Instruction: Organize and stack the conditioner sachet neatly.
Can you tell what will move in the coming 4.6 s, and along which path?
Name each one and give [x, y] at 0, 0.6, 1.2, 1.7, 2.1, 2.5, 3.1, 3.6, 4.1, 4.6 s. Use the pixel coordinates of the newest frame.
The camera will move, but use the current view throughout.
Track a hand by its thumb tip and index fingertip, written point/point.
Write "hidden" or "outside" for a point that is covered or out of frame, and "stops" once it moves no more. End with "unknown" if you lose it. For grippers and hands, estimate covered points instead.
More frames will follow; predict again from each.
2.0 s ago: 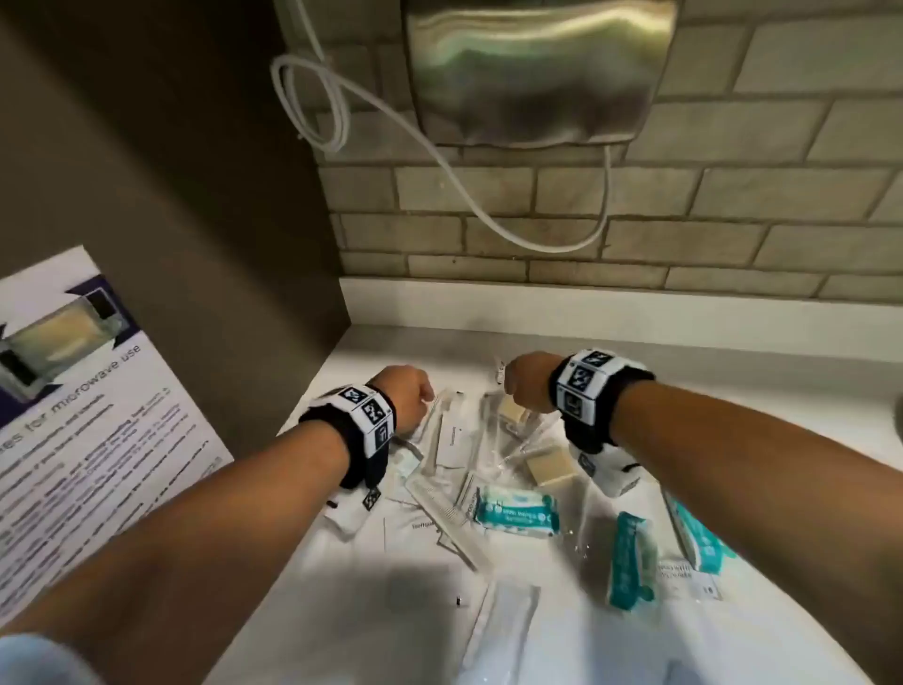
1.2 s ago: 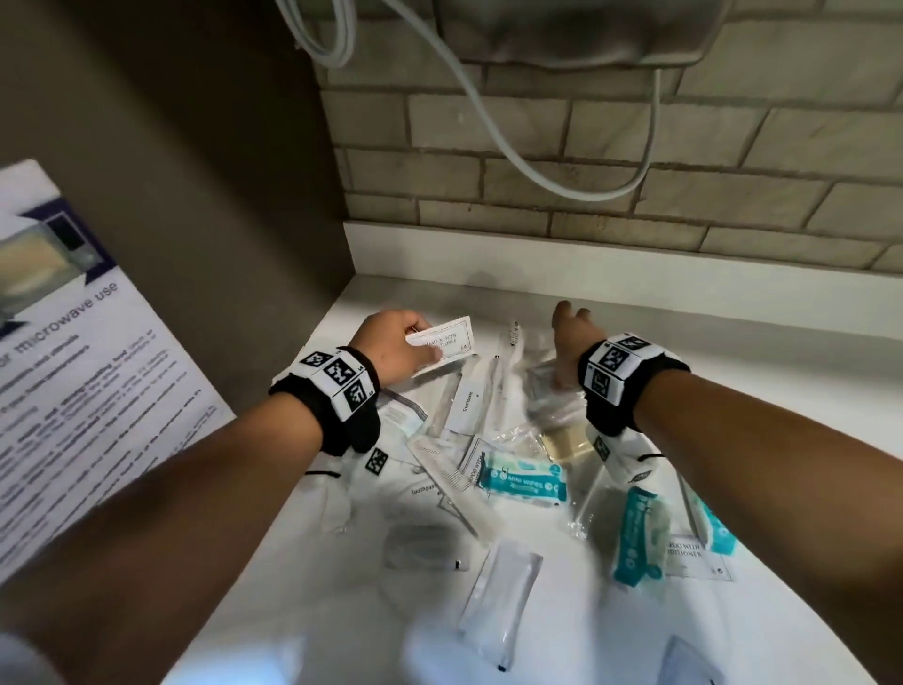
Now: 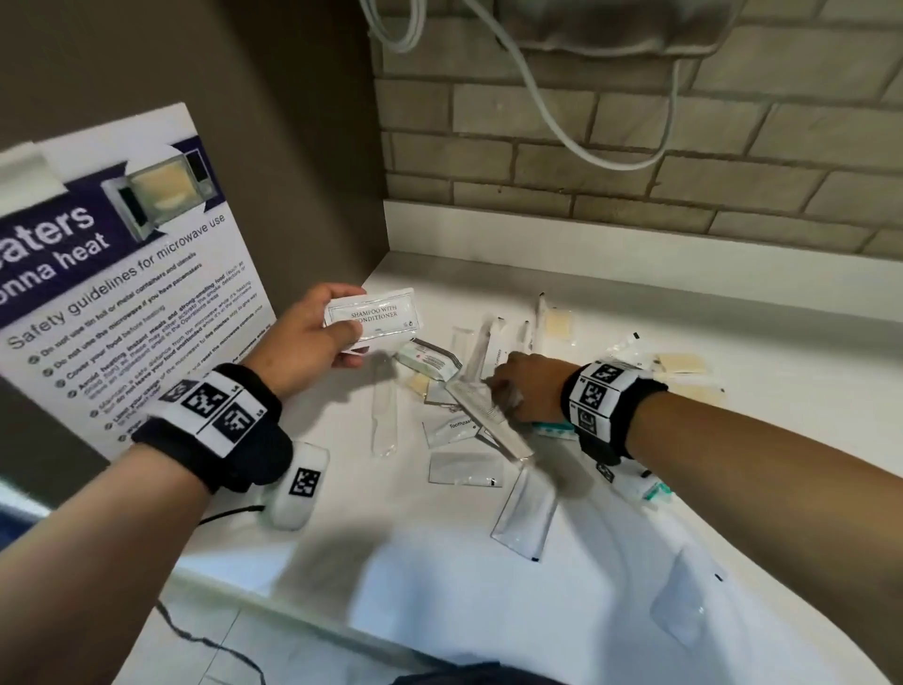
stack of white conditioner sachets: [374, 316] [405, 336] [471, 379] [454, 388] [479, 417] [549, 418] [579, 481] [578, 508] [594, 459] [645, 408]
teal wet wipe sachet: hidden hidden [799, 467] [799, 467] [799, 467] [799, 467] [799, 467] [799, 467] [799, 467] [776, 446]
left hand: [357, 324]/[367, 295] [384, 337]/[401, 310] [442, 382]/[463, 355] [426, 395]/[450, 369] [453, 418]/[486, 395] [553, 406]/[538, 394] [577, 477]/[580, 467] [563, 532]/[565, 499] [568, 448]/[577, 451] [626, 391]/[625, 390]
right hand: [507, 412]/[495, 392] [542, 398]/[537, 394] [536, 513]/[547, 508] [538, 476]/[533, 472] [557, 412]/[552, 425] [558, 408]/[561, 409] [599, 519]/[595, 483] [589, 536]/[585, 503] [614, 479]/[610, 454] [751, 448]/[770, 419]

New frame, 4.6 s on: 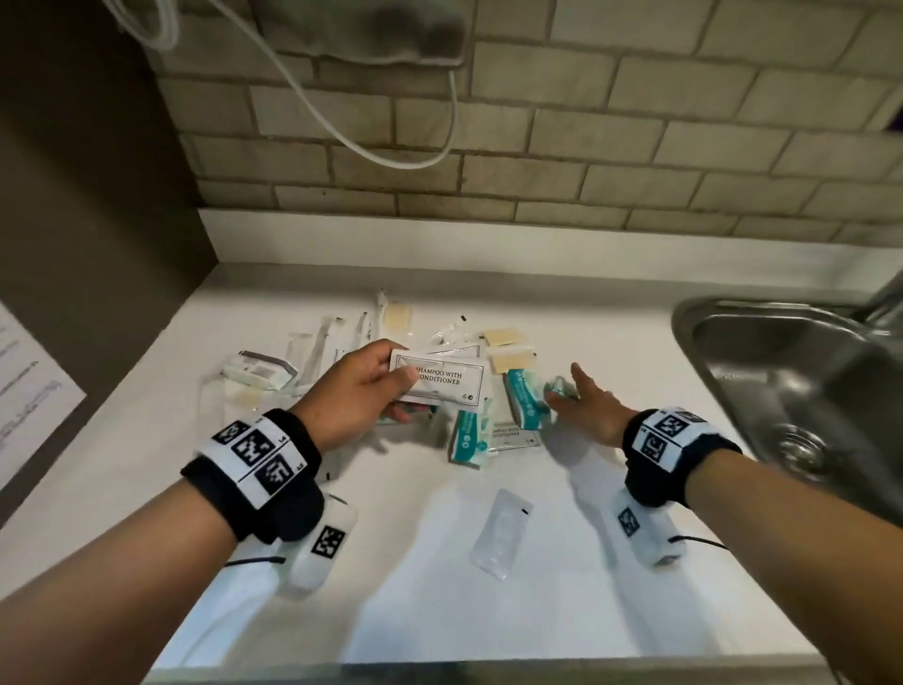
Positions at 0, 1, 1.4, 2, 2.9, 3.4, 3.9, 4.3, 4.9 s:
stack of white conditioner sachets: [439, 379] [405, 350] [455, 367] [555, 337] [582, 397] [582, 384] [579, 335] stops
teal wet wipe sachet: [562, 391] [457, 378] hidden hidden [438, 373] stops
left hand: [418, 366]/[423, 366] [383, 343]/[395, 337] [435, 353]/[446, 350] [529, 330]/[534, 327] [563, 409]/[558, 402] [562, 382]/[561, 371] [560, 328]/[551, 317] [559, 334]/[555, 323] [559, 354]/[553, 342]
right hand: [547, 397]/[565, 371] [490, 411]/[473, 385] [515, 432]/[514, 424] [568, 368]/[560, 301] [593, 405]/[581, 391] [597, 392]/[592, 381] [595, 336]/[594, 335] [583, 346]/[580, 326] [587, 356]/[583, 338]

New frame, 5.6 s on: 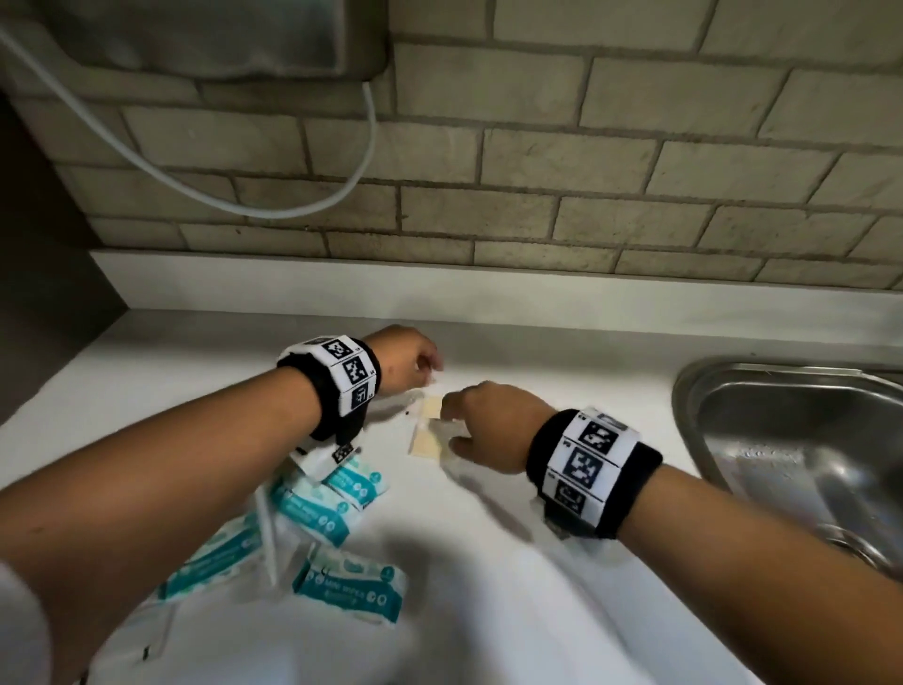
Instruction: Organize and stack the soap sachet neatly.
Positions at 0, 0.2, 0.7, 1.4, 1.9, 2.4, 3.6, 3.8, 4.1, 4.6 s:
stack of clear soap sachets: [432, 407] [449, 406] [419, 387] [256, 391] [191, 398] [181, 375] [215, 334] [212, 336] [159, 341] outside
left hand: [431, 375]/[440, 364] [431, 410]/[424, 402] [406, 391]/[402, 377] [230, 374]/[250, 381] [174, 414]/[193, 378] [150, 369]/[171, 348] [190, 333]/[209, 308] [186, 334]/[207, 309] [132, 343]/[157, 315] outside/[1, 414]
right hand: [455, 432]/[446, 411] [445, 448]/[438, 432] [440, 466]/[432, 447] [260, 381]/[255, 381] [177, 391]/[177, 375] [243, 393]/[244, 379] [310, 384]/[299, 376] [321, 380]/[315, 370] [291, 380]/[279, 366] [32, 483]/[30, 450]

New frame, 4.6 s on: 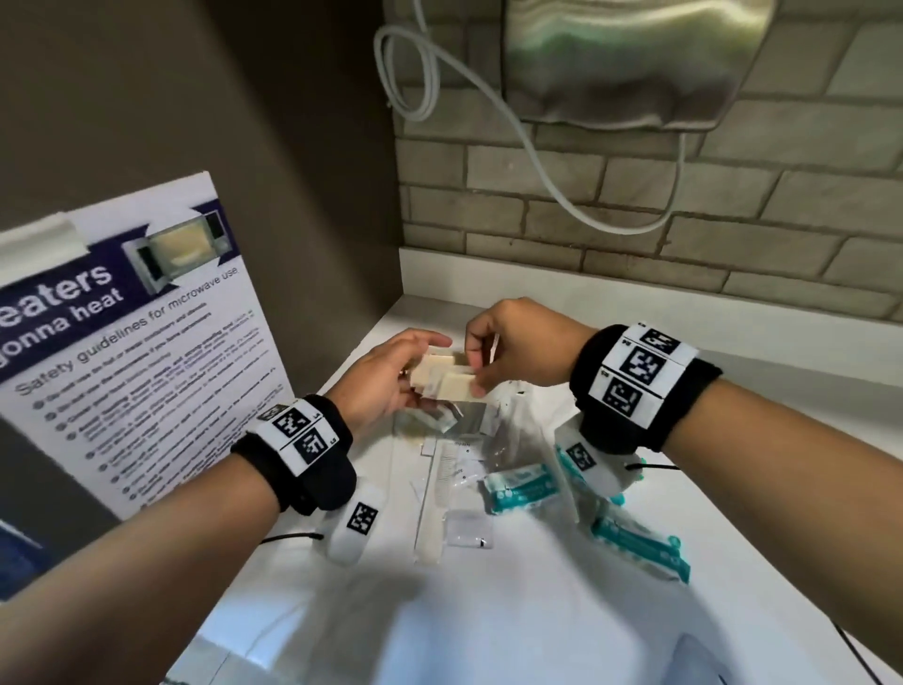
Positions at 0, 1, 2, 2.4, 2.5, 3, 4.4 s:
stack of clear soap sachets: [443, 376] [330, 379] [541, 387] [802, 491] [855, 516] [867, 625] [856, 555]
left hand: [427, 343]/[454, 345] [329, 373]/[326, 357] [522, 359]/[540, 355] [800, 481]/[802, 451] [849, 511]/[844, 465] [868, 644]/[855, 599] [844, 544]/[814, 498]
right hand: [472, 394]/[476, 372] [393, 422]/[395, 420] [545, 365]/[544, 360] [838, 464]/[824, 427] [874, 554]/[857, 458] [891, 676]/[875, 610] [883, 572]/[879, 541]

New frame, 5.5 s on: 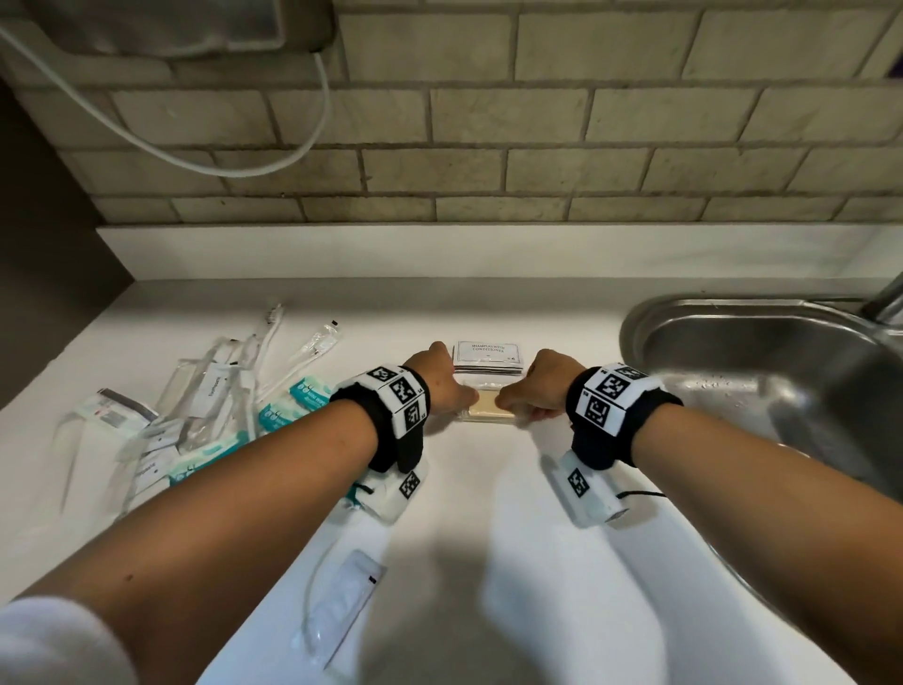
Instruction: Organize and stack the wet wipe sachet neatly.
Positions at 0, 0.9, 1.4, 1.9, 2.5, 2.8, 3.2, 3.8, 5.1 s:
teal wet wipe sachet: [207, 458] [207, 458] [207, 458] [207, 458] [207, 458] [203, 466] [166, 521] [213, 449] [263, 309]
teal wet wipe sachet: [350, 478] [350, 478] [350, 478] [341, 479] [301, 420] [298, 433] [286, 437] [308, 432] [405, 354]
teal wet wipe sachet: [277, 417] [292, 425] [294, 427] [168, 401] [199, 504] [190, 509] [205, 507] [209, 493] [272, 335]
teal wet wipe sachet: [310, 394] [306, 398] [314, 387] [290, 449] [224, 397] [218, 405] [211, 400] [232, 397] [360, 342]
left hand: [477, 393]/[448, 368] [299, 447]/[291, 396] [288, 449]/[271, 408] [177, 421]/[171, 392] [187, 534]/[206, 483] [171, 543]/[216, 467] [192, 531]/[253, 458] [186, 525]/[238, 458] [285, 355]/[289, 314]
right hand: [504, 405]/[516, 412] [305, 413]/[316, 375] [292, 397]/[327, 369] [288, 514]/[304, 450] [228, 430]/[256, 370] [223, 437]/[255, 381] [216, 431]/[253, 375] [243, 423]/[278, 357] [389, 316]/[422, 317]

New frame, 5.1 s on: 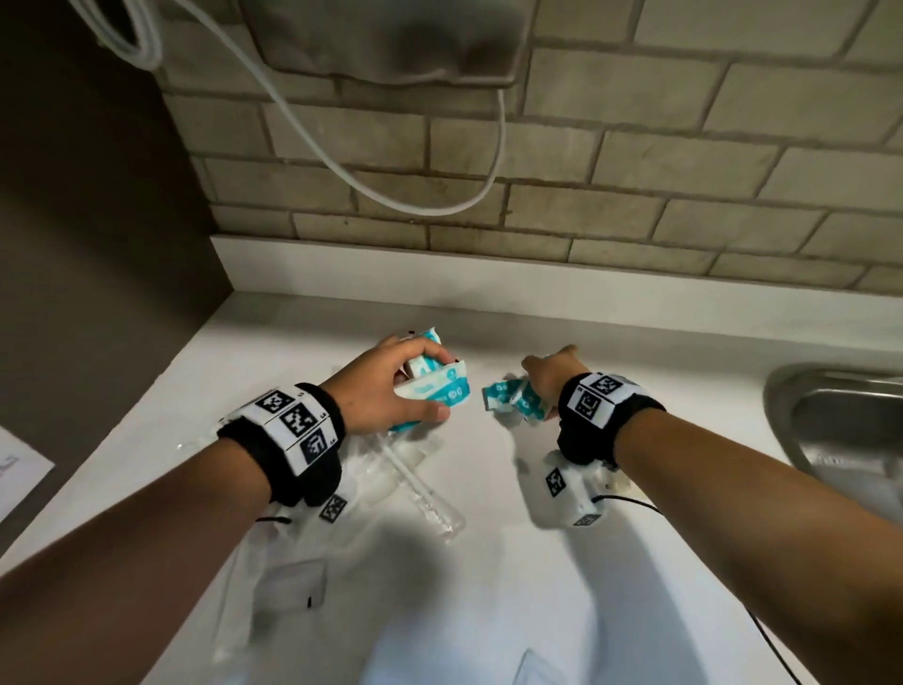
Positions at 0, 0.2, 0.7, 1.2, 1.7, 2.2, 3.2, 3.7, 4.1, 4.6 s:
teal wet wipe sachet: [423, 356] [427, 357] [425, 358] [420, 358] [412, 356] [414, 353] [453, 379] [465, 406] [508, 457] [515, 461]
teal wet wipe sachet: [528, 403] [542, 390] [524, 404] [500, 444] [492, 424] [483, 415] [512, 446] [540, 476] [540, 476] [527, 444]
teal wet wipe sachet: [433, 387] [433, 389] [431, 388] [430, 390] [424, 388] [423, 388] [464, 428] [496, 469] [522, 505] [522, 508]
teal wet wipe sachet: [502, 394] [509, 393] [505, 396] [507, 397] hidden hidden hidden [536, 415] [536, 415] [527, 404]
left hand: [448, 411]/[452, 365] [450, 411]/[453, 365] [449, 412]/[452, 362] [447, 412]/[450, 363] [438, 407]/[443, 361] [437, 408]/[443, 359] [465, 405]/[467, 353] [457, 415]/[445, 352] [526, 448]/[537, 424] [500, 417]/[490, 385]
right hand: [523, 364]/[549, 365] [531, 350]/[548, 356] [542, 374]/[546, 359] [523, 410]/[537, 385] [504, 456]/[469, 418] [476, 437]/[506, 400] [481, 410]/[483, 388] [512, 458]/[521, 457] [550, 499]/[564, 508] [541, 413]/[542, 389]

